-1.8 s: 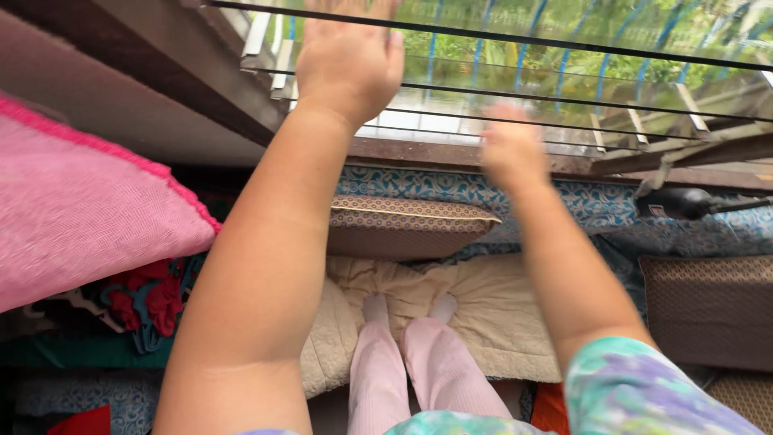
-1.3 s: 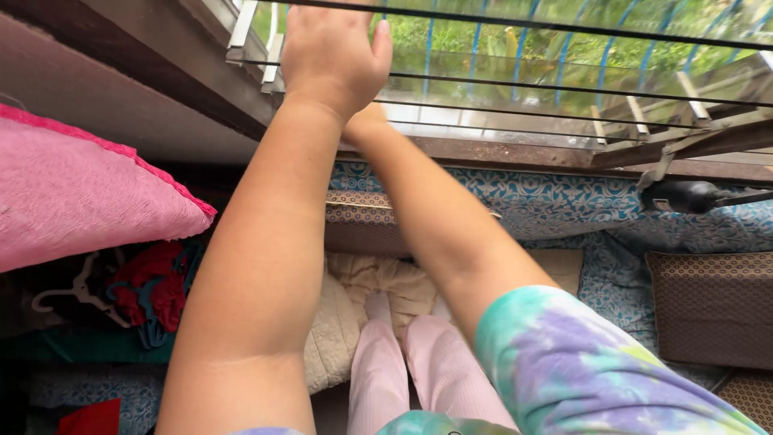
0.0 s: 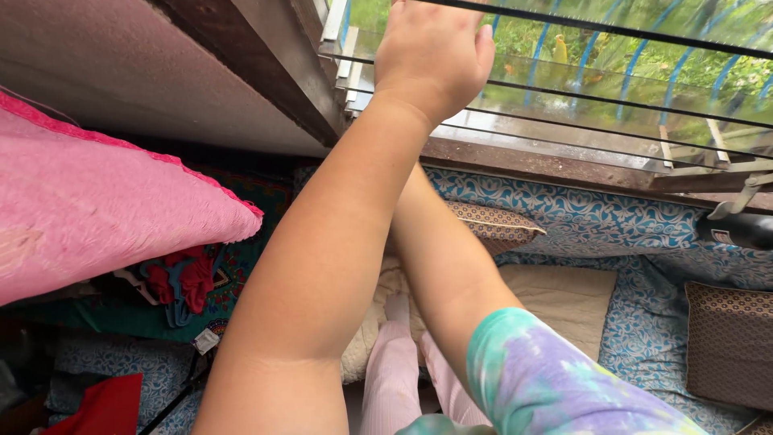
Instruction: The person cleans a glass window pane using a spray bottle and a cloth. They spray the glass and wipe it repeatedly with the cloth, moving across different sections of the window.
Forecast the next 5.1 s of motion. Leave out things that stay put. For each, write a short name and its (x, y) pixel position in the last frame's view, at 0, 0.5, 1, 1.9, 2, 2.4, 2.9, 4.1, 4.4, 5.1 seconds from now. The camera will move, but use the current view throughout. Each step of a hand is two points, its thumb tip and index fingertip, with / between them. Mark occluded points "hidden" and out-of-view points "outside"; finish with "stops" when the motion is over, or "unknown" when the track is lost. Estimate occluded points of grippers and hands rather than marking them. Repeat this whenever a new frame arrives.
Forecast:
gray cloth: hidden hidden (595, 155) (608, 168) (620, 170) hidden hidden hidden hidden hidden
left hand: (486, 33)/(473, 18) (485, 45)/outside (609, 67)/(616, 11) (562, 58)/(578, 4) (561, 60)/(577, 6) (568, 65)/(580, 10) (565, 70)/(581, 6) (576, 61)/(582, 3) (592, 59)/(592, 14) (587, 53)/(591, 17)
right hand: (437, 120)/(412, 95) (633, 169)/(622, 130) (630, 145)/(615, 110) (641, 175)/(636, 147) (651, 172)/(647, 145) (560, 154)/(572, 145) (573, 152)/(586, 140) (565, 135)/(578, 123) (454, 125)/(456, 121) (394, 146)/(385, 120)

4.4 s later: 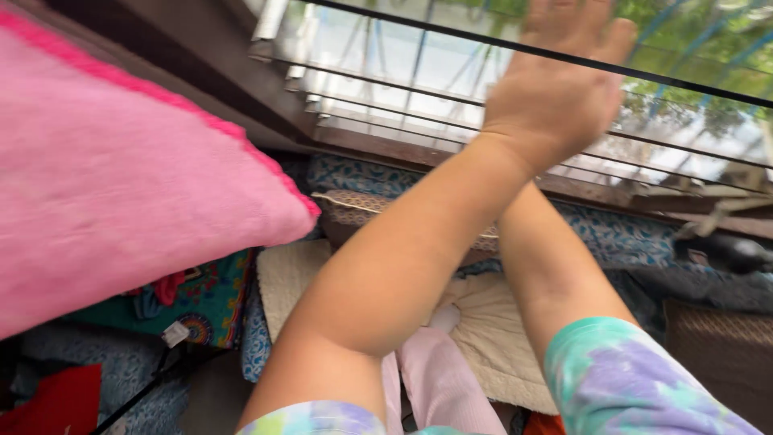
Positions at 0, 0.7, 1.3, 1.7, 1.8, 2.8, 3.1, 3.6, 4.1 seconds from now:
gray cloth: hidden hidden hidden (646, 190) (590, 201) (613, 183) (527, 172) (367, 147) (516, 186)
left hand: (614, 75)/(617, 25) (609, 67)/(615, 28) (661, 111)/(668, 31) (644, 132)/(678, 50) (634, 132)/(671, 45) (629, 129)/(650, 35) (635, 134)/(651, 40) (646, 143)/(664, 36) (591, 185)/(587, 111)
right hand: (457, 131)/(459, 127) (393, 152)/(385, 124) (421, 144)/(430, 123) (623, 186)/(636, 174) (610, 201)/(604, 182) (639, 192)/(639, 165) (555, 182)/(545, 141) (394, 136)/(370, 116) (528, 179)/(519, 170)

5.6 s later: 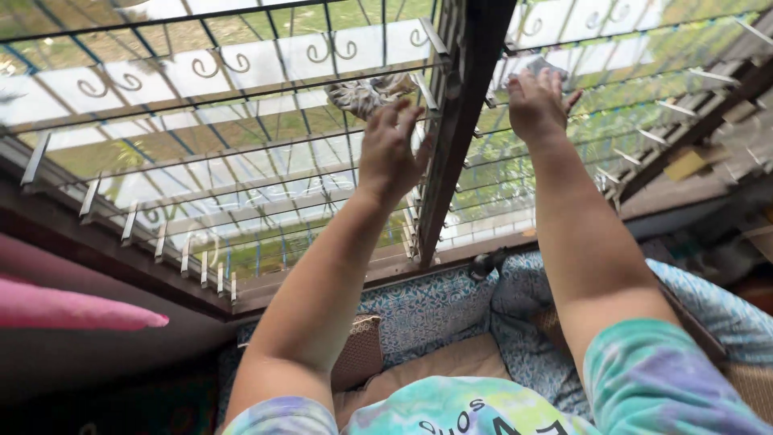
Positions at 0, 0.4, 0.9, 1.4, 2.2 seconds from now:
beige patterned rag: (366, 94) (382, 81) (371, 117) (317, 214) (337, 246)
left hand: (427, 137)/(417, 106) (387, 96)/(351, 85) (324, 100)/(336, 109) (300, 217)/(311, 206) (317, 225)/(344, 233)
right hand: (515, 81)/(525, 71) (441, 154)/(434, 146) (390, 157)/(406, 116) (317, 185)/(326, 157) (329, 199)/(316, 168)

